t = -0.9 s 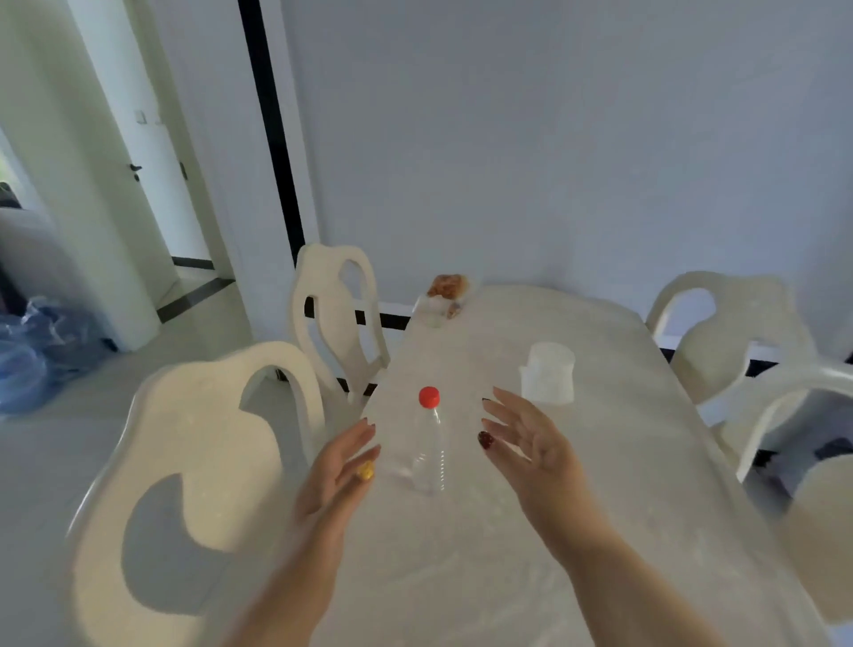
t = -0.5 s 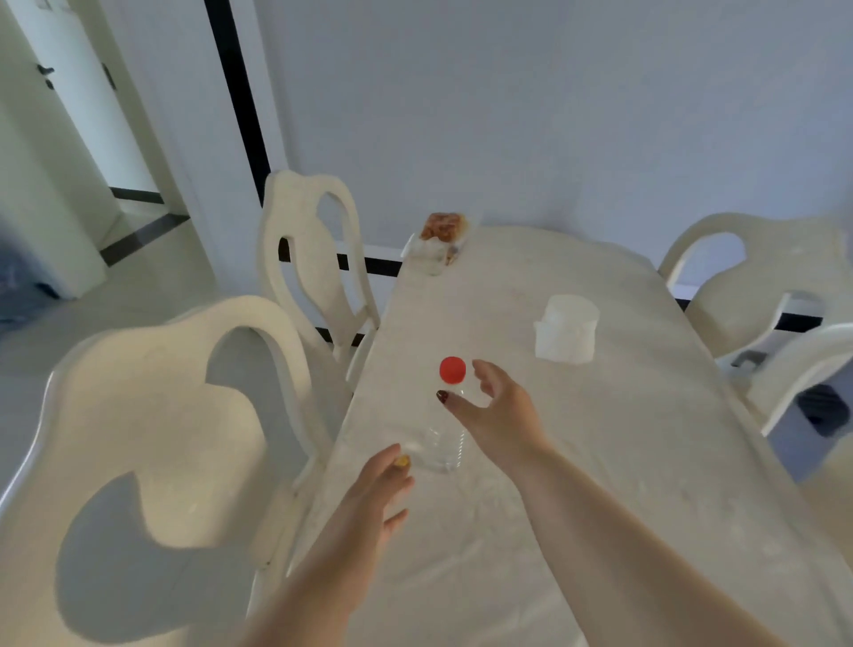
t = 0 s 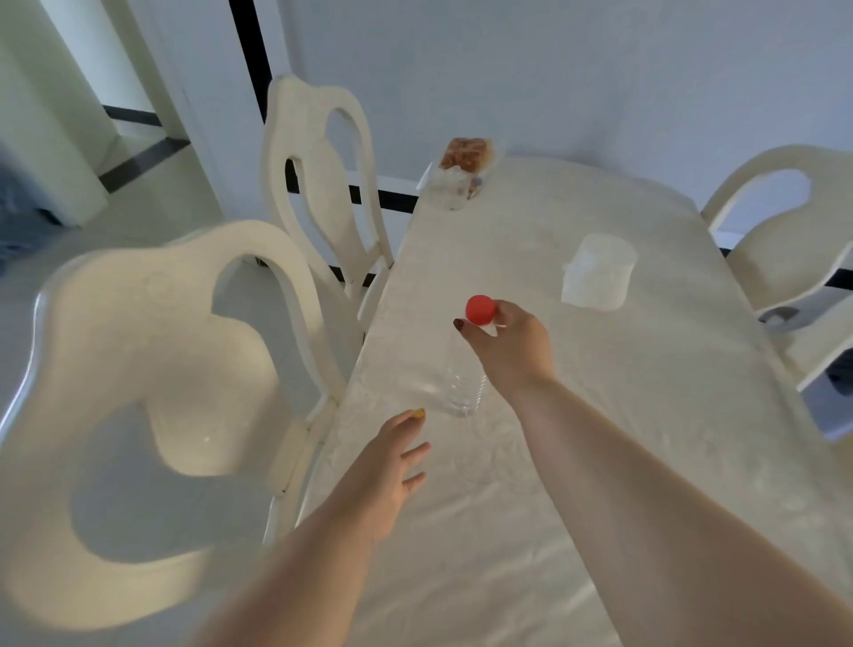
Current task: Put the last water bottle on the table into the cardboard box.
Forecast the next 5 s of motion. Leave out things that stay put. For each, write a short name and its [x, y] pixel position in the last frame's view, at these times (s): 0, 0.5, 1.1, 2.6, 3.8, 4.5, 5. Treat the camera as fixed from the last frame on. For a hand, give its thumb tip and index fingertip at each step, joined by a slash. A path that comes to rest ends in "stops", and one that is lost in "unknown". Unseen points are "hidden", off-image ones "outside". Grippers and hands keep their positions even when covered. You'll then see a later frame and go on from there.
clear plastic water bottle with red cap: [469, 363] [527, 378] hidden outside outside outside outside
left hand: [418, 414]/[419, 409] [436, 429]/[449, 442] outside outside outside outside outside
right hand: [462, 317]/[473, 312] [537, 329]/[549, 333] unknown

